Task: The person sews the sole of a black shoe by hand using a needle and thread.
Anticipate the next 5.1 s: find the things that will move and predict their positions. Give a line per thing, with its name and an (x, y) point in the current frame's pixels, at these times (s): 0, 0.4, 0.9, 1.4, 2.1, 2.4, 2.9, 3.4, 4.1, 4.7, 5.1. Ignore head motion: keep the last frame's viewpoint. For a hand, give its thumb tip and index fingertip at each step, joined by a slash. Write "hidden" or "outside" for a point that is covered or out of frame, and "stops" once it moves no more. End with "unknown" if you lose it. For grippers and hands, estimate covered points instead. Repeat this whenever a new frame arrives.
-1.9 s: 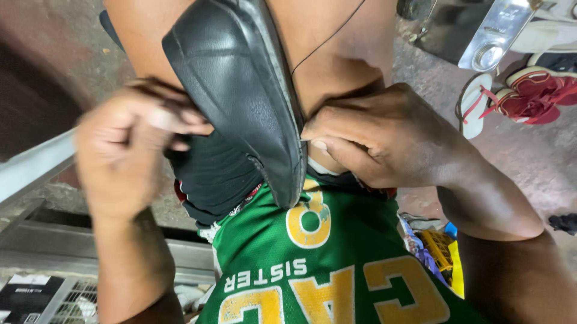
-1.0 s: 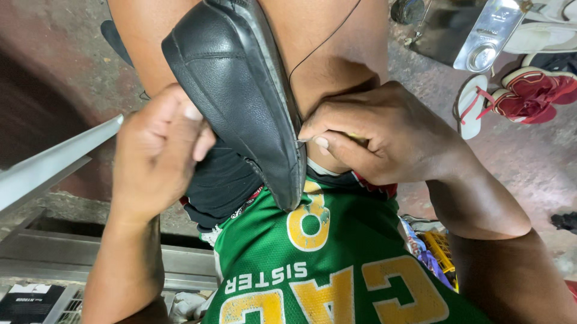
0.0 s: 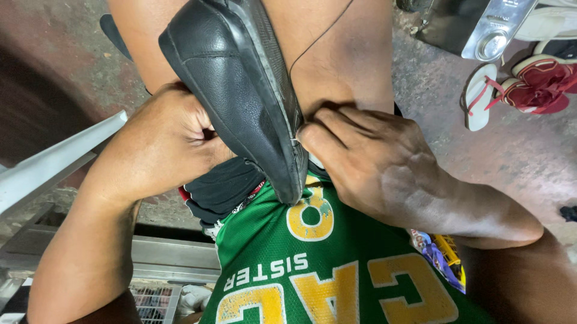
black leather shoe: (243, 88) (239, 91) (237, 84) (224, 67) (224, 67) (242, 66) (234, 66) (246, 67) (246, 81) stops
sewing awl needle: (299, 140) (301, 142) (349, 118) (339, 140) (345, 158) (345, 155) hidden hidden (328, 146) (333, 146) (323, 148)
black sewing thread: (319, 38) (319, 39) (318, 42) (313, 31) (345, 52) (321, 40) (337, 64) (361, 63) (369, 71) (372, 67) (371, 72)
left hand: (256, 142)/(257, 132) (256, 143)/(258, 128) (234, 137)/(212, 140) (310, 150)/(305, 135) (248, 133)/(250, 74) (308, 174)/(310, 80) (320, 183)/(294, 67) (249, 144)/(233, 101) (166, 107)/(138, 153) (240, 138)/(244, 120) (248, 146)/(239, 133)
right hand: (319, 148)/(311, 137) (303, 154)/(334, 141) (347, 128)/(369, 118) (339, 143)/(372, 134) (324, 167)/(325, 162) (306, 163)/(310, 155) (487, 66)/(487, 45) (341, 147)/(323, 112) (279, 166)/(296, 93) (283, 173)/(295, 94) (284, 177)/(295, 99)

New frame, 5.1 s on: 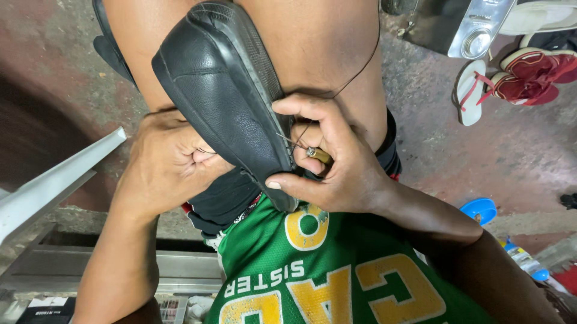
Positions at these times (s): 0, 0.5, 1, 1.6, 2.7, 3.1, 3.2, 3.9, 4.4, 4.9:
black leather shoe: (233, 97) (239, 96) (240, 96) (240, 100) (216, 111) (230, 125) (233, 123) (238, 117) (242, 113) (241, 109)
sewing awl needle: (312, 153) (334, 151) (322, 144) hidden hidden hidden hidden (280, 154) (285, 143) (286, 139)
black sewing thread: (353, 77) (345, 82) (353, 75) (328, 38) (345, 120) (371, 104) (363, 107) hidden hidden hidden
left hand: (240, 155)/(230, 143) (249, 150)/(232, 139) (216, 148)/(217, 139) (258, 158)/(261, 143) (225, 165)/(231, 148) (217, 159)/(230, 127) (220, 158)/(233, 129) (242, 151)/(252, 131) (257, 145)/(258, 127) (266, 157)/(264, 135)
right hand: (276, 183)/(282, 107) (313, 200)/(319, 96) (311, 163)/(327, 154) (308, 136)/(318, 155) (467, 53)/(453, 73) (504, 48)/(481, 61) (476, 61)/(457, 60) (304, 169)/(282, 147) (315, 159)/(290, 140) (310, 138)/(291, 135)

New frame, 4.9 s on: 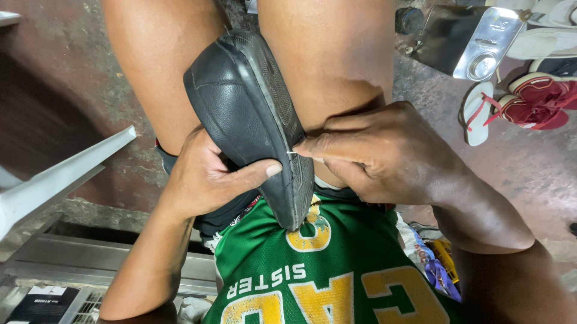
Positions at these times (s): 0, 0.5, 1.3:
left hand: (275, 168)/(275, 147) (277, 169)/(273, 142) (285, 187)/(274, 157)

